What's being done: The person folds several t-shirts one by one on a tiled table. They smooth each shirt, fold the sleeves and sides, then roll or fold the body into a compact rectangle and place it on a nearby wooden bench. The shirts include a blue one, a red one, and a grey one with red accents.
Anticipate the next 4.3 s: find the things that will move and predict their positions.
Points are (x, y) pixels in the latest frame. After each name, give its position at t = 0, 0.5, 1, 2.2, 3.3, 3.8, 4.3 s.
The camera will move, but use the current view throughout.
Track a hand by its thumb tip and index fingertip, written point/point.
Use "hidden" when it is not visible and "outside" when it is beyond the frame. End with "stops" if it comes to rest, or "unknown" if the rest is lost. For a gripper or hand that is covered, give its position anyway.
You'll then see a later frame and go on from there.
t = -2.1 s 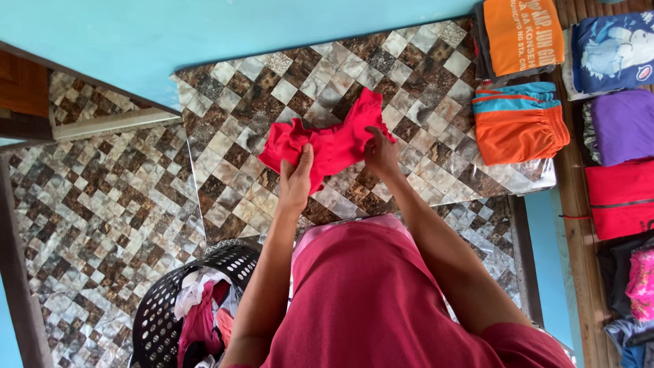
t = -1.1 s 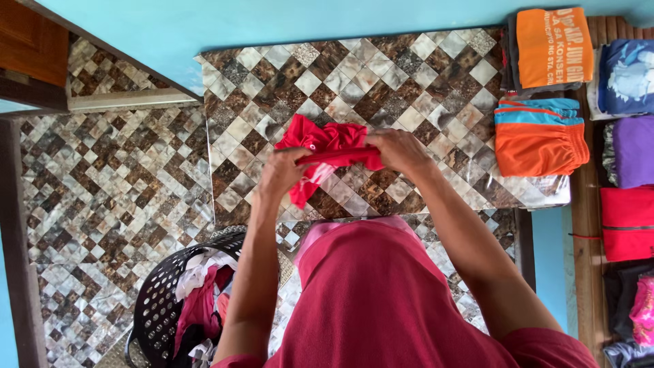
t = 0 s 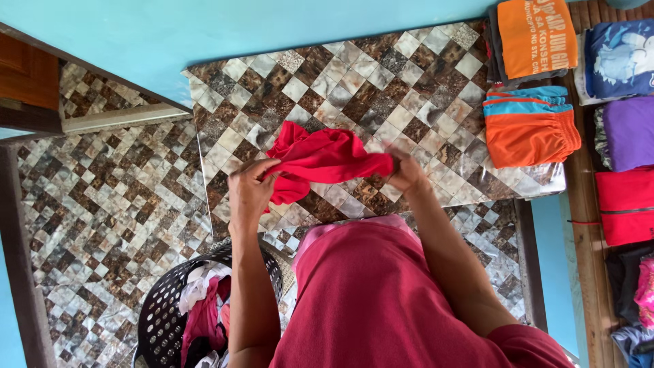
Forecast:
red t-shirt with white print: (321, 158) (321, 153) (330, 155) (337, 164) (342, 166) (334, 163) (334, 164)
left hand: (276, 167)/(275, 161) (252, 159)/(246, 151) (319, 148)/(309, 126) (348, 150)/(346, 127) (340, 176)/(338, 166) (351, 156)/(364, 162) (373, 150)/(375, 154)
right hand: (390, 145)/(380, 139) (408, 107)/(400, 98) (351, 116)/(355, 117) (364, 163)/(371, 153) (380, 161)/(383, 163) (378, 153)/(383, 157) (375, 150)/(376, 150)

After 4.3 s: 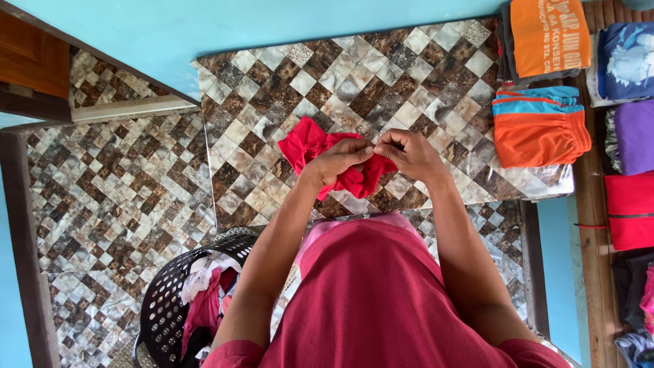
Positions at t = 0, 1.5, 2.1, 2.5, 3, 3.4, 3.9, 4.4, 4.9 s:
red t-shirt with white print: (335, 162) (349, 154) (340, 165) (366, 202) (337, 66) (341, 78) (345, 155) (351, 166) (356, 170)
left hand: (374, 149)/(376, 154) (307, 181)/(303, 166) (258, 185)/(256, 173) (264, 217)/(264, 204) (223, 69)/(197, 44) (243, 135)/(228, 119) (314, 234)/(304, 219) (309, 251)/(305, 248) (292, 259)/(291, 256)
right hand: (375, 149)/(376, 149) (441, 137)/(422, 125) (423, 152)/(421, 148) (515, 200)/(503, 200) (556, 24)/(535, 15) (525, 77)/(508, 70) (449, 198)/(444, 196) (460, 238)/(460, 229) (375, 232)/(369, 219)

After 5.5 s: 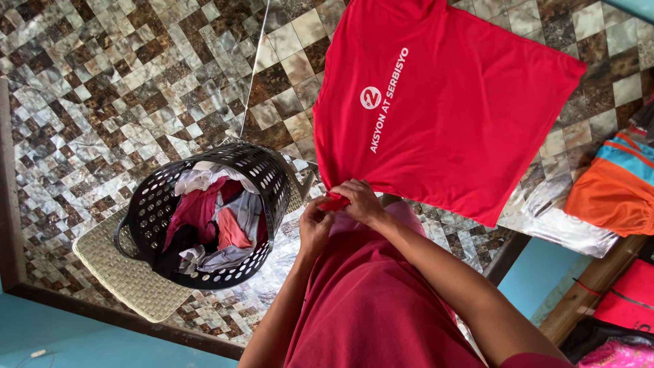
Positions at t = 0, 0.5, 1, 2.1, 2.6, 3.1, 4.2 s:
red t-shirt with white print: (434, 107) (432, 100) (431, 80) (444, 100) (429, 101) (438, 101) (435, 104)
left hand: (332, 215)/(331, 200) (330, 166)/(328, 143) (329, 133)/(333, 127) (393, 151)/(399, 145) (433, 189)/(449, 179) (453, 166)/(446, 151) (453, 155)/(445, 151)
right hand: (345, 200)/(332, 189) (342, 191)/(333, 182) (387, 127)/(372, 122) (438, 188)/(460, 174) (464, 212)/(472, 209) (512, 187)/(513, 185) (494, 206)/(499, 211)

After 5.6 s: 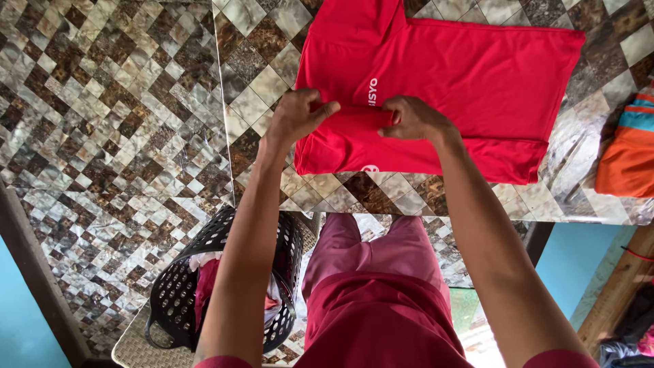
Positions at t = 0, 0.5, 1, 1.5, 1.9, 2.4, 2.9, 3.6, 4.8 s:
red t-shirt with white print: (429, 94) (427, 92) (429, 92) (439, 94) (429, 96) (417, 98) (441, 103) (433, 88) (433, 122)
left hand: (337, 113)/(315, 115) (330, 114)/(327, 82) (328, 172)/(332, 159) (339, 163)/(339, 140) (438, 176)/(450, 155) (442, 172)/(444, 147) (363, 78)/(349, 62) (324, 58)/(310, 55) (342, 121)/(351, 106)
right hand: (380, 136)/(386, 112) (375, 114)/(376, 104) (386, 158)/(388, 154) (422, 144)/(423, 145) (483, 150)/(491, 142) (482, 144)/(490, 137) (414, 68)/(424, 48) (349, 0)/outside (431, 122)/(423, 119)

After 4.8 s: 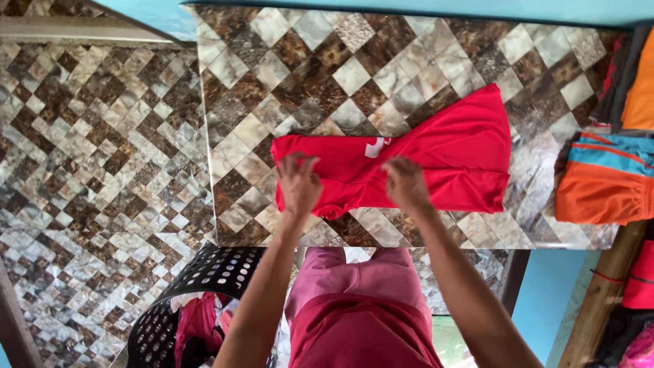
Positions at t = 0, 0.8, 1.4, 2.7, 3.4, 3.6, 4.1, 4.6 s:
red t-shirt with white print: (393, 172) (383, 171) (382, 172) (376, 178) (374, 179) (374, 177) (380, 177) (370, 172)
left hand: (308, 172)/(316, 159) (378, 160)/(389, 152) (381, 196)/(392, 182) (312, 238)/(317, 229) (285, 167)/(281, 157) (287, 169)/(279, 154) (307, 181)/(305, 166) (440, 222)/(451, 201)
right hand: (390, 173)/(382, 170) (475, 131)/(470, 127) (465, 189)/(477, 174) (321, 231)/(319, 215) (336, 161)/(339, 158) (328, 163)/(340, 154) (394, 180)/(398, 173) (481, 179)/(497, 185)

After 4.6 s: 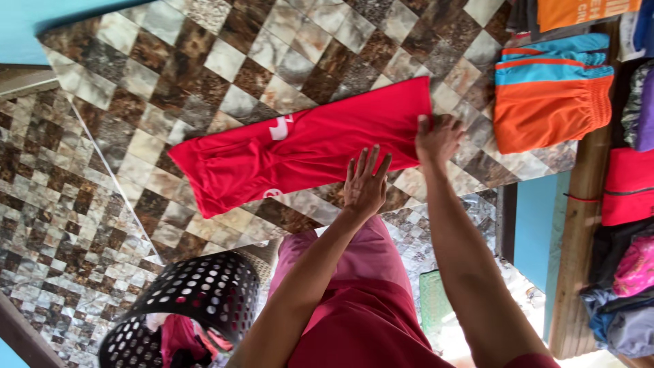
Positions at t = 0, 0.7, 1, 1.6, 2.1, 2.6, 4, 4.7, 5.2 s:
red t-shirt with white print: (307, 145) (316, 156) (287, 164) (277, 162) (279, 159) (278, 158) (226, 174) (234, 170) (240, 169)
left hand: (383, 178)/(387, 153) (392, 164)/(380, 141) (320, 160)/(321, 144) (284, 153)/(276, 140) (288, 172)/(284, 159) (307, 165)/(287, 147) (210, 212)/(215, 209) (228, 178)/(212, 160) (221, 175)/(209, 160)
right hand: (420, 119)/(442, 121) (431, 116)/(433, 121) (344, 153)/(346, 139) (296, 186)/(296, 161) (358, 135)/(365, 123) (345, 137)/(360, 134) (230, 132)/(231, 122) (258, 170)/(271, 144) (256, 157)/(276, 149)

